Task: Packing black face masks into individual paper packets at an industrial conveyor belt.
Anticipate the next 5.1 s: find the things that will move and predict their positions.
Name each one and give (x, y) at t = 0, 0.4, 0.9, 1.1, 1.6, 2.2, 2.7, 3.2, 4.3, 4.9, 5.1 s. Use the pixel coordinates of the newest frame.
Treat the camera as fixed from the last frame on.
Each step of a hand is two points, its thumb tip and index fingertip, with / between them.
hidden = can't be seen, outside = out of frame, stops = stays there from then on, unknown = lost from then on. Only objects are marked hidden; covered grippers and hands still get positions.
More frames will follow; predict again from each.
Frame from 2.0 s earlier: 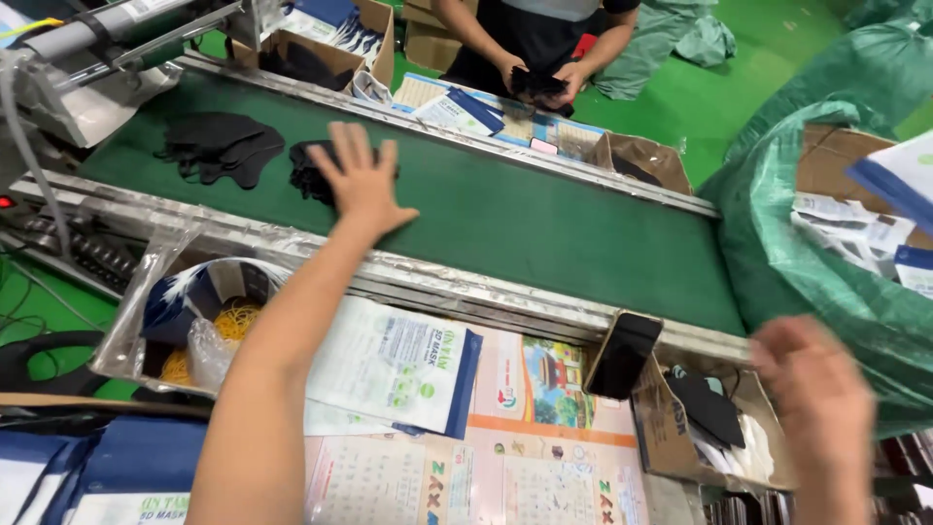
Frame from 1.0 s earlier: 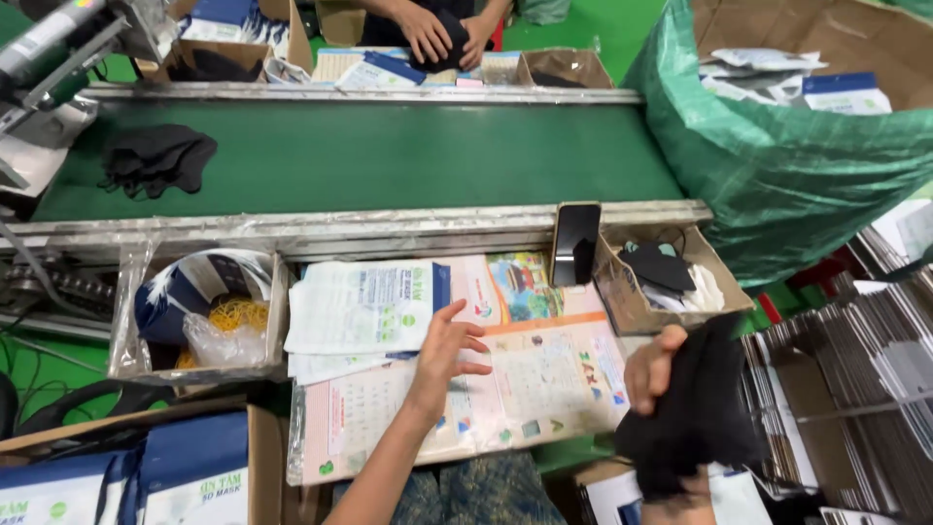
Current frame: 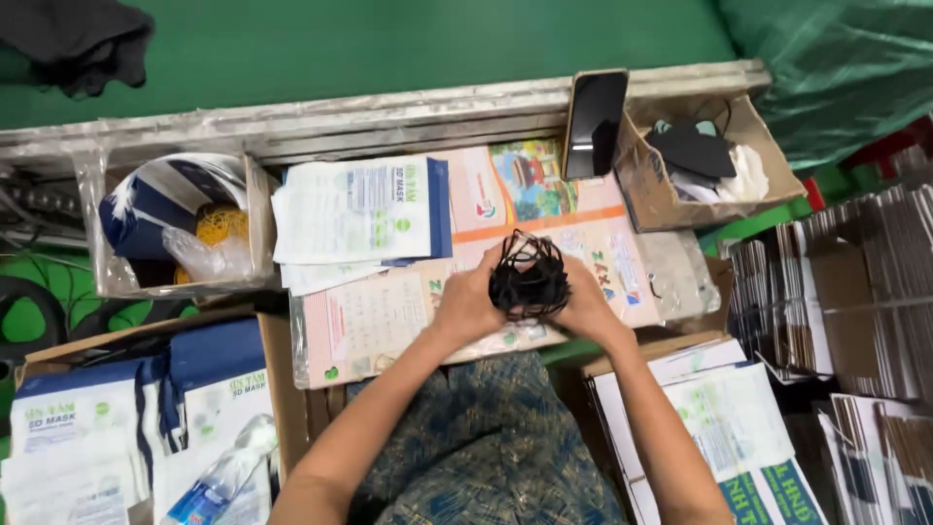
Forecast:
stack of black face masks: (528, 280) (550, 312) (552, 259) (528, 262) (535, 267) hidden hidden hidden hidden hidden hidden
stack of black face masks: (76, 41) (76, 41) (76, 41) (76, 41) (76, 41) (76, 41) (76, 41) (76, 41) (206, 61) (371, 131) (395, 169)
white and blue mask packet: (364, 210) (364, 210) (417, 233) (419, 244) (476, 247) (517, 298) (528, 288) (538, 272) hidden hidden hidden
left hand: (524, 308)/(510, 243) (534, 304)/(551, 260) (477, 249)/(474, 239) (469, 250)/(473, 242) (529, 256)/(517, 200) (542, 290)/(545, 257) (557, 260)/(549, 255) (548, 259)/(552, 250) (273, 74)/(231, 35) (384, 130)/(387, 113) (395, 161)/(402, 143)
right hand: (531, 311)/(538, 264) (522, 313)/(534, 260) (542, 278)/(553, 257) (523, 277)/(530, 258) (548, 274)/(539, 251) (561, 293)/(550, 276) (575, 262)/(579, 254) (565, 260)/(571, 249) (694, 166)/(688, 152) (511, 187)/(507, 164) (542, 197)/(541, 188)

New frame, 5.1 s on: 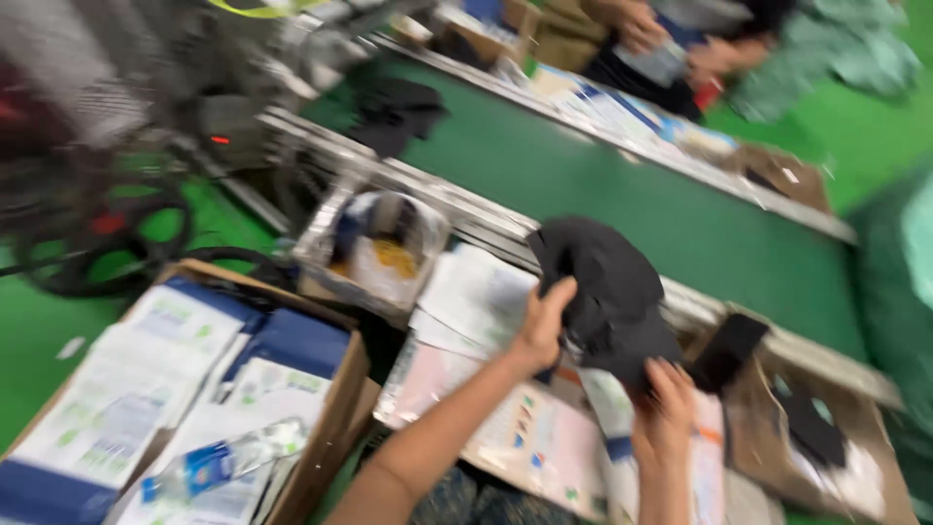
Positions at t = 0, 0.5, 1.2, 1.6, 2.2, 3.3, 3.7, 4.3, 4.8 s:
stack of black face masks: (605, 292) (571, 351) (777, 419) (705, 423) (691, 458) (762, 490) (755, 487) (798, 446) hidden
white and blue mask packet: (609, 408) (609, 408) (609, 408) (609, 408) (609, 408) (636, 377) (631, 375) (675, 423) (704, 438)
left hand: (568, 278)/(576, 268) (566, 355)/(569, 342) (600, 427)/(606, 382) (641, 447)/(644, 423) (641, 469)/(672, 406) (672, 441)/(676, 419) (669, 423)/(664, 420) (689, 405)/(720, 363) (724, 452)/(742, 423)
right hand: (664, 373)/(664, 365) (584, 426)/(595, 372) (735, 431)/(760, 423) (706, 450)/(808, 441) (645, 478)/(669, 438) (711, 503)/(740, 487) (703, 487)/(722, 473) (716, 438)/(745, 417) (714, 464)/(722, 448)

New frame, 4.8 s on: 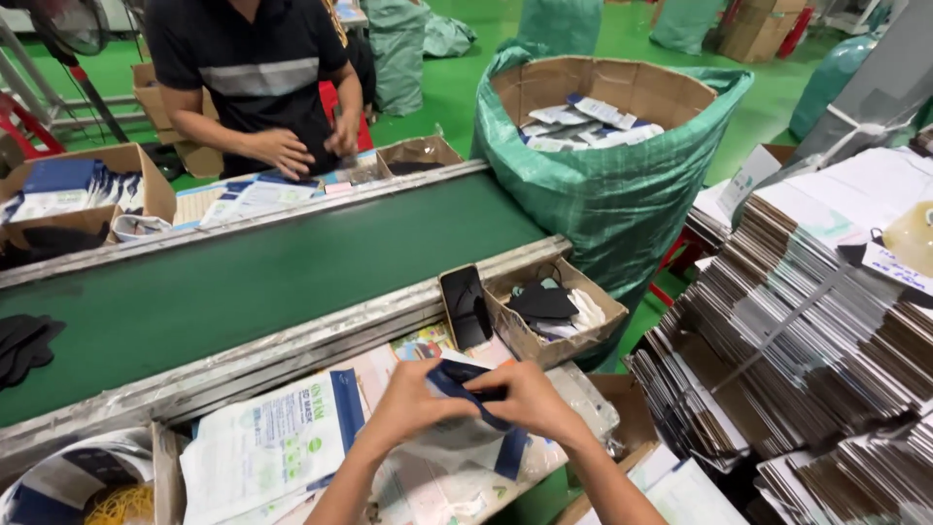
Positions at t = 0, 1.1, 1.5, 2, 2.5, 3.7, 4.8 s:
stack of black face masks: (23, 347) (23, 347) (23, 347) (253, 326) (465, 393) (403, 428) (425, 415)
white and blue mask packet: (464, 408) (499, 239) (518, 140) hidden hidden hidden hidden
left hand: (470, 411)/(466, 379) (347, 326)/(330, 295) (181, 328)/(112, 286) (297, 333)/(300, 317) (376, 419)/(377, 394) (422, 450)/(408, 426) (443, 447)/(433, 421)
right hand: (485, 417)/(482, 399) (567, 252)/(560, 252) (538, 307)/(530, 303) (439, 336)/(438, 285) (499, 369)/(502, 341) (521, 339)/(521, 309) (490, 440)/(485, 390)

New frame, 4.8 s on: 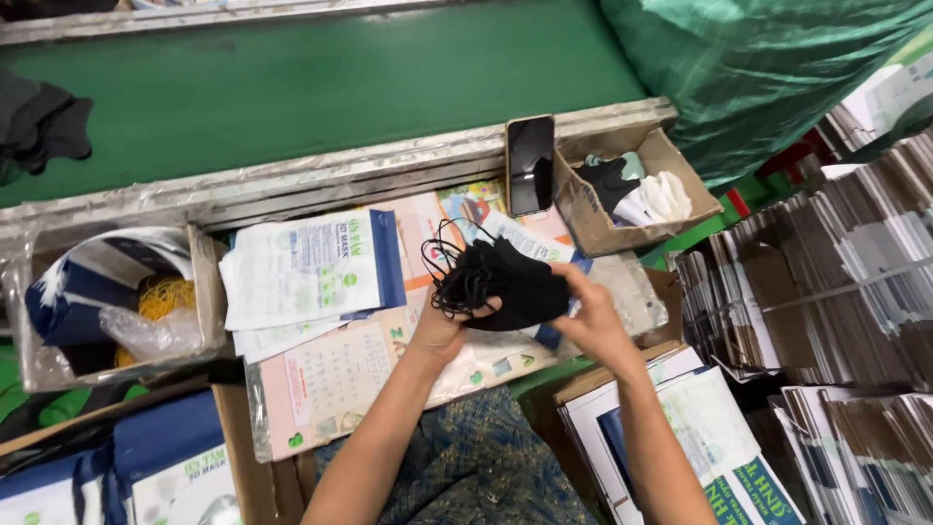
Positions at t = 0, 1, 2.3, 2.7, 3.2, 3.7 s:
stack of black face masks: (507, 286) (688, 303) hidden hidden hidden hidden
white and blue mask packet: (532, 270) (518, 282) (554, 316) (524, 320) (536, 307) (507, 269)
left hand: (490, 308)/(483, 281) (574, 293)/(565, 282) (563, 338)/(562, 283) (541, 316)/(545, 290) (550, 283)/(542, 279) (496, 231)/(496, 221)
right hand: (540, 313)/(547, 263) (666, 313)/(693, 287) (580, 336)/(582, 329) (563, 329)/(556, 314) (569, 289)/(581, 284) (553, 258)/(558, 243)

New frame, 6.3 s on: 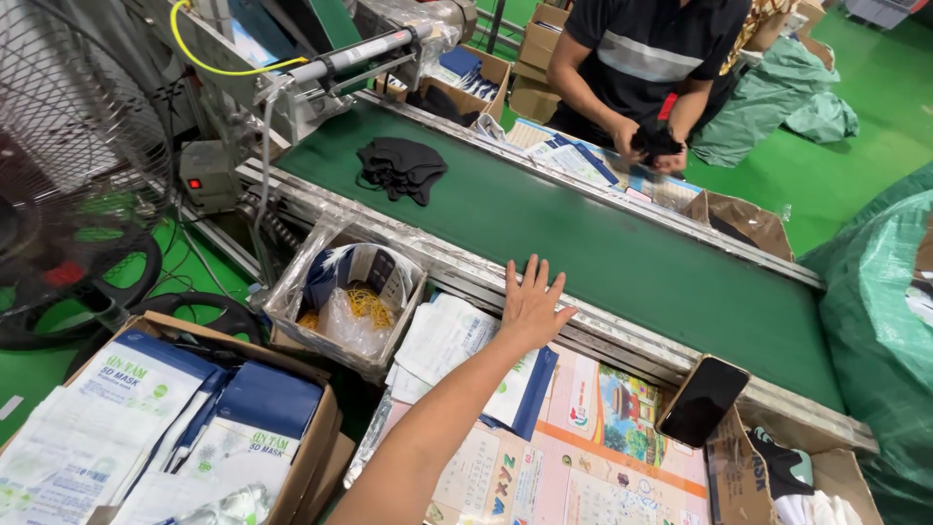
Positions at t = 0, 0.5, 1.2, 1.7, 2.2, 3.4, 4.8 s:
stack of black face masks: (401, 165) (437, 186) (673, 409) outside (696, 489) outside outside
left hand: (575, 309)/(561, 273) (470, 231)/(465, 177) (594, 390)/(604, 371) (560, 445)/(560, 412) (622, 507)/(620, 476) outside outside/(650, 508)

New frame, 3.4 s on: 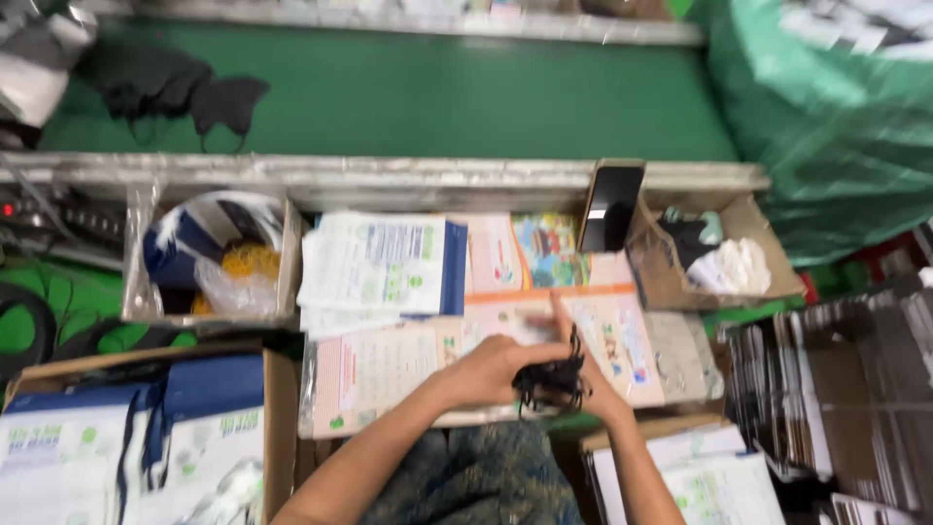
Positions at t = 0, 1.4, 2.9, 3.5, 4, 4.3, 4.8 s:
stack of black face masks: (551, 379) (563, 349) (567, 334) (559, 334) hidden hidden hidden
white and blue mask packet: (385, 264) (385, 264) (439, 286) (523, 293) (536, 339) (544, 337) (545, 296)
left hand: (534, 381)/(572, 346) (551, 378)/(557, 310) (489, 302)/(489, 300) (538, 305)/(542, 264) (559, 359)/(567, 315) (558, 338)/(555, 321) (534, 251)/(535, 236)
right hand: (533, 380)/(548, 313) (540, 364)/(574, 310) (555, 352)/(566, 326) (557, 331)/(559, 309) (565, 357)/(566, 335) (575, 357)/(572, 337) (610, 299)/(615, 286)

